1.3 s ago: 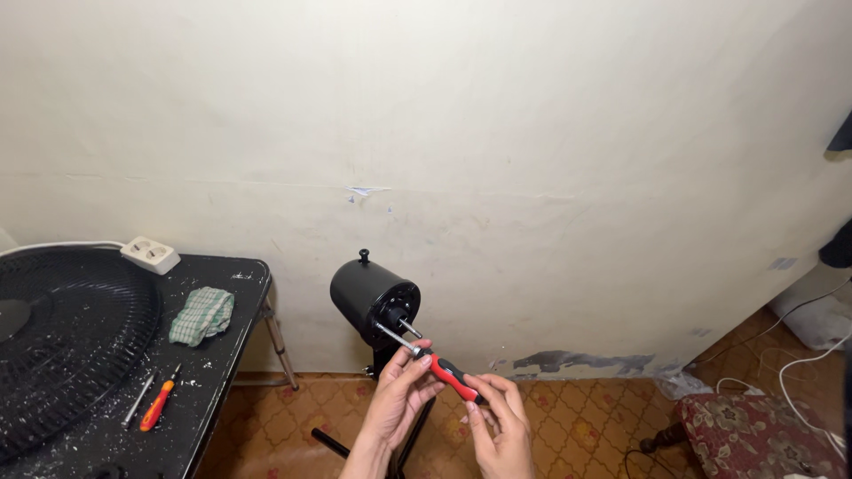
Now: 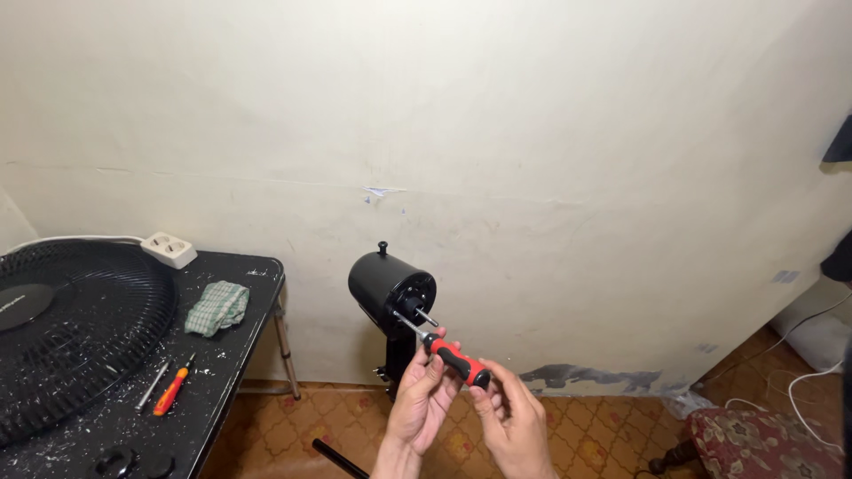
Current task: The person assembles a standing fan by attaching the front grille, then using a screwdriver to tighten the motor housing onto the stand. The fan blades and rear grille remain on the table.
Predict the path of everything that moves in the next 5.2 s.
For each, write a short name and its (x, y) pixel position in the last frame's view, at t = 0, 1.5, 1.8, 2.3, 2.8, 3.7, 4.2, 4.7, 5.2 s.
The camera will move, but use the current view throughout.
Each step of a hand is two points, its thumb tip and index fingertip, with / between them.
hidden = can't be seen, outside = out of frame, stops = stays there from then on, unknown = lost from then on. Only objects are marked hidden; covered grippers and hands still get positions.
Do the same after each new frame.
left hand: (434, 356)/(441, 330) (429, 358)/(442, 347) (428, 357)/(442, 337) (431, 353)/(442, 333) (440, 365)/(442, 340) (439, 372)/(440, 345) (440, 350)/(445, 329) (436, 349)/(449, 332) (407, 340)/(431, 329)
right hand: (474, 388)/(484, 357) (460, 397)/(464, 365) (465, 380)/(472, 359) (460, 388)/(475, 351) (459, 411)/(463, 380) (473, 402)/(479, 378) (478, 383)/(491, 348) (475, 396)/(462, 361) (471, 385)/(468, 358)

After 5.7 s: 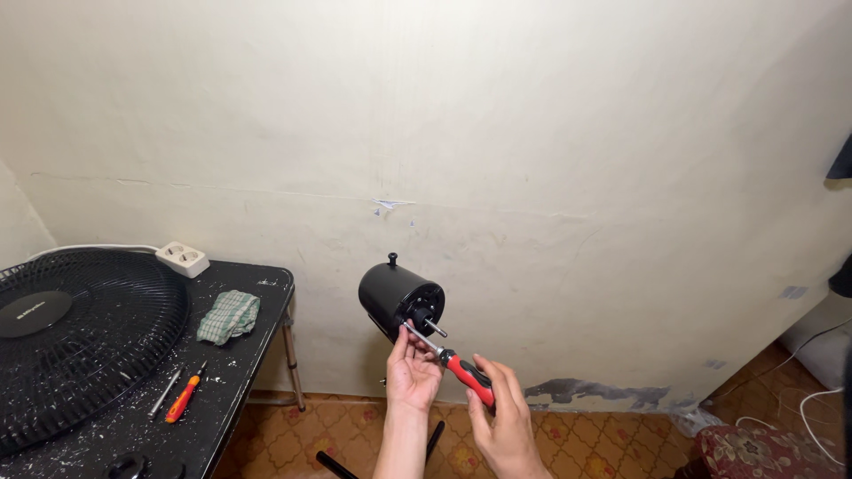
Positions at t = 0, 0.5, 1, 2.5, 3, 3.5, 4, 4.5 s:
right hand: (471, 390)/(475, 358) (461, 391)/(475, 372) (463, 397)/(468, 364) (458, 399)/(462, 367) (460, 389)/(464, 369) (459, 392)/(461, 370) (445, 387)/(444, 359) (448, 387)/(439, 350)

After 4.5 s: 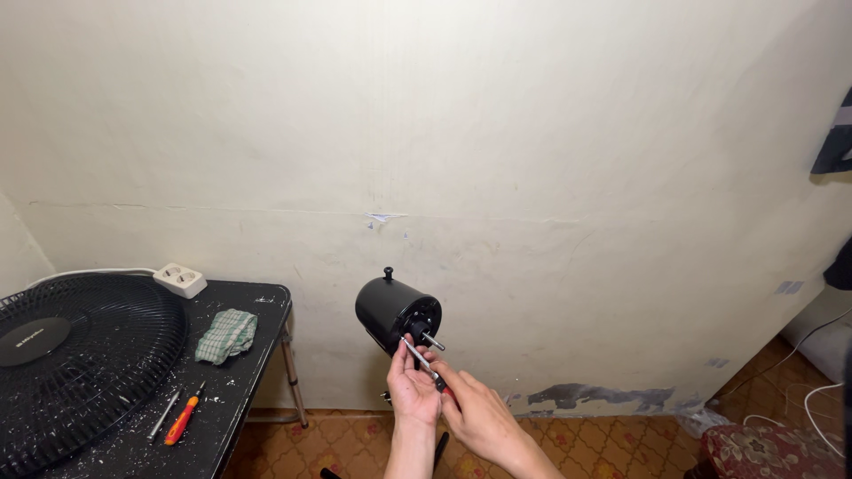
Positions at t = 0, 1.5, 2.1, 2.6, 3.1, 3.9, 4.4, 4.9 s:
red and black screwdriver: (437, 379) (453, 397) (446, 417) (376, 421) (235, 411) (202, 401) (179, 419) (179, 419)
left hand: (401, 344)/(410, 338) (412, 348)/(424, 347) (395, 358)/(404, 355) (385, 447)/(369, 413) (249, 436)/(229, 415) (221, 426)/(202, 406) (230, 422)/(228, 407) (297, 467)/(297, 440)
right hand: (445, 397)/(435, 360) (457, 410)/(449, 376) (446, 419)/(446, 397) (376, 411)/(379, 396) (266, 385)/(268, 383) (221, 395)/(232, 401) (264, 410)/(266, 408) (299, 453)/(295, 443)

